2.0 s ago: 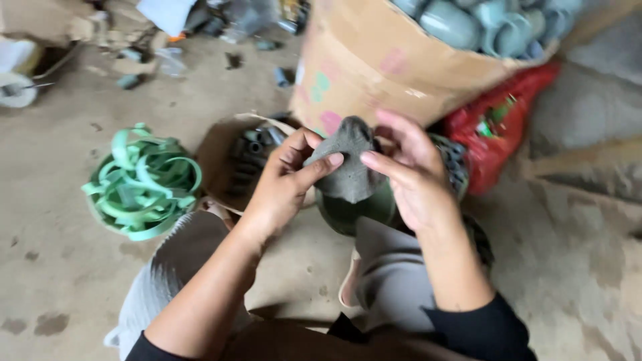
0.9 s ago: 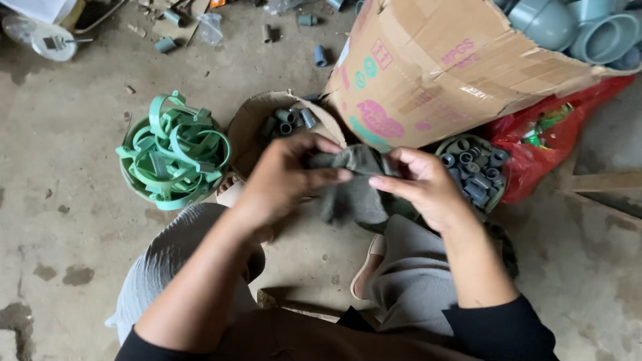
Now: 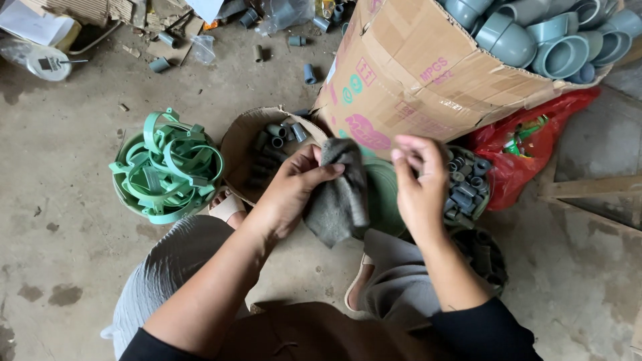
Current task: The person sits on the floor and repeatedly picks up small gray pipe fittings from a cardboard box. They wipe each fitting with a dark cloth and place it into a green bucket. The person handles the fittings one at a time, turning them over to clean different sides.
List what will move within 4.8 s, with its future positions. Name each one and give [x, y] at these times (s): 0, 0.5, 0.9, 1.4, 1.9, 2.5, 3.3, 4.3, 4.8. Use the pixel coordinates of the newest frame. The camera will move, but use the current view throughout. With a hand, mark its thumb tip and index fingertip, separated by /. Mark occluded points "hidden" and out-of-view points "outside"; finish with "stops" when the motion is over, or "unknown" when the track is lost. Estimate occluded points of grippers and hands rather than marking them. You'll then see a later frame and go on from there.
dark gray cloth: [338, 193] [421, 161] [462, 173] [425, 157] [393, 154] [421, 123] [383, 153] [370, 151] [379, 148]
olive-gray pipe fitting: hidden hidden hidden [302, 170] [326, 166] [394, 153] [394, 161] [359, 143] [372, 159]
left hand: [349, 168]/[336, 167] [310, 140]/[304, 140] [294, 195]/[288, 195] [298, 178]/[295, 185] [378, 156]/[383, 157] [376, 156]/[382, 155] [374, 160]/[393, 167] [343, 133]/[352, 138] [371, 143]/[367, 142]
right hand: [392, 154]/[396, 136] [428, 133]/[414, 131] [459, 160]/[444, 153] [445, 143]/[429, 134] [390, 142]/[392, 127] [432, 133]/[419, 115] [371, 186]/[376, 151] [371, 167]/[374, 133] [382, 156]/[384, 124]

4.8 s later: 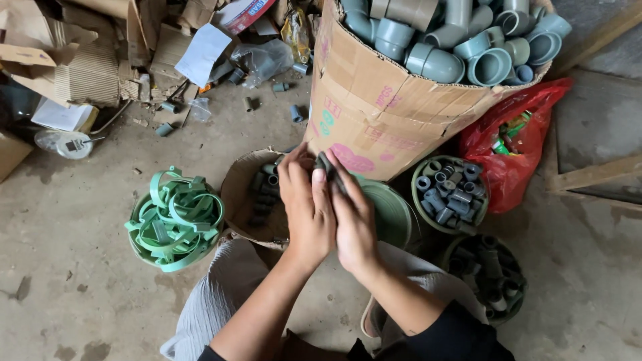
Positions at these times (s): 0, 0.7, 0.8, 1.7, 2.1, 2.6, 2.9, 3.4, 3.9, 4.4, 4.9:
dark gray cloth: [330, 172] [357, 237] [365, 229] [409, 163] [367, 194] [493, 225] [508, 311] [492, 224] [328, 176] [349, 198] [371, 179]
olive-gray pipe fitting: [324, 183] [343, 202] [346, 198] [343, 189] [316, 166] [487, 216] [500, 258] hidden hidden hidden hidden
left hand: [316, 171]/[317, 170] [333, 179]/[336, 184] [331, 177]/[333, 181] [367, 201]/[338, 172] [328, 182]/[314, 163] [391, 223]/[388, 189] [381, 227]/[382, 201] [414, 232]/[412, 209] [331, 184]/[317, 186] [335, 203]/[325, 194] [308, 168]/[304, 165]
right hand: [332, 179]/[332, 151] [346, 199]/[329, 192] [353, 182]/[327, 189] [382, 147]/[393, 160] [345, 185]/[355, 177] [466, 222]/[474, 222] [503, 280]/[514, 307] [521, 221]/[482, 199] [351, 187]/[358, 161] [355, 206]/[362, 183] [384, 159]/[360, 163]

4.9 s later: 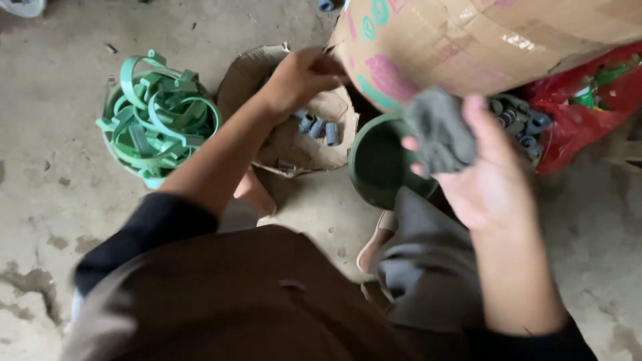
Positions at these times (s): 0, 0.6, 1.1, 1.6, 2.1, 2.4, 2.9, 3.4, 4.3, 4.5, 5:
dark gray cloth: [439, 130] [475, 129] [488, 89] [419, 121] [416, 189] [460, 155] [446, 177] [447, 113] [472, 101] [416, 112] [471, 167]
small gray pipe fitting: hidden hidden [371, 96] [390, 114] [431, 154] [423, 135] [440, 145] [386, 127] [396, 132] [371, 125] [425, 146]
left hand: [339, 88]/[333, 82] [272, 142]/[275, 140] [363, 91]/[361, 92] [427, 159]/[414, 165] [444, 127]/[447, 139] [456, 170]/[436, 191] [456, 180]/[463, 169] [379, 109]/[393, 114] [411, 163]/[394, 73] [405, 149]/[386, 72] [433, 184]/[445, 92]
right hand: [474, 104]/[427, 101] [469, 137]/[469, 105] [488, 93]/[496, 73] [444, 162]/[428, 119] [464, 140]/[425, 112] [406, 183]/[420, 128] [435, 177]/[421, 167] [425, 136]/[432, 94] [451, 122]/[433, 93] [403, 141]/[403, 104] [446, 169]/[455, 143]

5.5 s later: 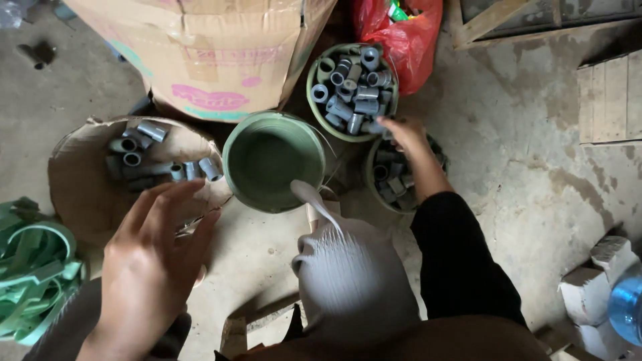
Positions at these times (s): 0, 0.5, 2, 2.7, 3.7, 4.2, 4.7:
dark gray cloth: [393, 136] [395, 136] [266, 111] [85, 219] [199, 184] [136, 121] [193, 141]
gray pipe coupling: hidden hidden [297, 116] [167, 103] [232, 128] [159, 102] [211, 109]
left hand: [214, 215]/[197, 182] [224, 221]/[217, 190] [241, 139]/[246, 139] [44, 183]/[60, 172] [100, 198]/[125, 178] [26, 149]/[69, 126] [131, 161]/[87, 110]
right hand: [379, 116]/[388, 124] [384, 132]/[393, 133] [275, 112]/[264, 90] [133, 247]/[78, 221] [191, 101]/[190, 164] [161, 148]/[123, 108] [151, 172]/[135, 124]

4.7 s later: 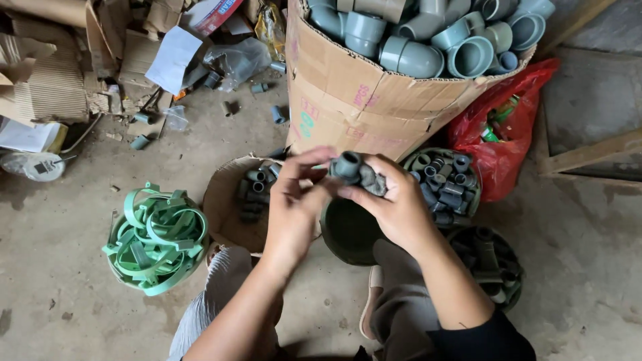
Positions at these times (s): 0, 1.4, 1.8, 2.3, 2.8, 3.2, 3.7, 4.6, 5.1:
dark gray cloth: [369, 179] [343, 207] [375, 165] [415, 227] [519, 259] [537, 269] [458, 212] [443, 181] [327, 155]
gray pipe coupling: [347, 167] [302, 185] [289, 187] [347, 220] [502, 249] hidden hidden hidden hidden
left hand: [336, 180]/[324, 149] [331, 184]/[320, 161] [347, 174]/[333, 177] [369, 202]/[371, 208] [385, 237]/[381, 227] [371, 228]/[364, 218] [253, 226]/[254, 228] [317, 187]/[310, 179] [296, 165]/[318, 163]
right hand: [337, 190]/[343, 162] [337, 176]/[316, 179] [362, 155]/[364, 178] [390, 231]/[392, 206] [509, 255]/[517, 259] [532, 257]/[535, 253] [464, 199]/[456, 192] [462, 168]/[439, 165] [350, 182]/[349, 144]

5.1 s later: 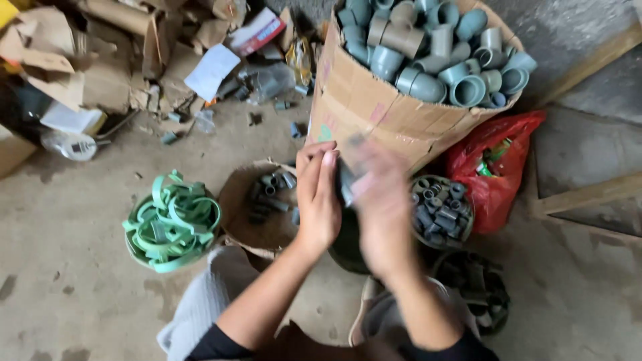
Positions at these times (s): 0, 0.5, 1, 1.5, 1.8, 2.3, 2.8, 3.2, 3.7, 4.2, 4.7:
dark gray cloth: [355, 150] [328, 166] [345, 170] [363, 173] [362, 184] [378, 189] [393, 191] [378, 141] [378, 181] [354, 165] [410, 188]
gray pipe reducer fitting: [346, 183] [347, 179] [348, 176] [348, 172] [345, 186] [371, 153] [380, 155] [361, 152] [344, 151] [331, 173] [383, 187]
left hand: [328, 158]/[344, 160] [313, 152]/[320, 173] [329, 152]/[334, 171] [336, 158]/[336, 171] [346, 159]/[337, 182] [360, 167]/[358, 160] [369, 167]/[360, 165] [359, 160]/[349, 162] [359, 170]/[337, 145] [312, 168]/[321, 173] [346, 160]/[357, 179]
right hand: [371, 173]/[373, 145] [335, 188]/[331, 157] [354, 176]/[348, 158] [338, 187]/[348, 154] [334, 207]/[344, 161] [377, 169]/[367, 173] [384, 170]/[391, 177] [367, 152]/[376, 144] [361, 163]/[362, 172] [343, 160]/[353, 144] [392, 193]/[394, 177]

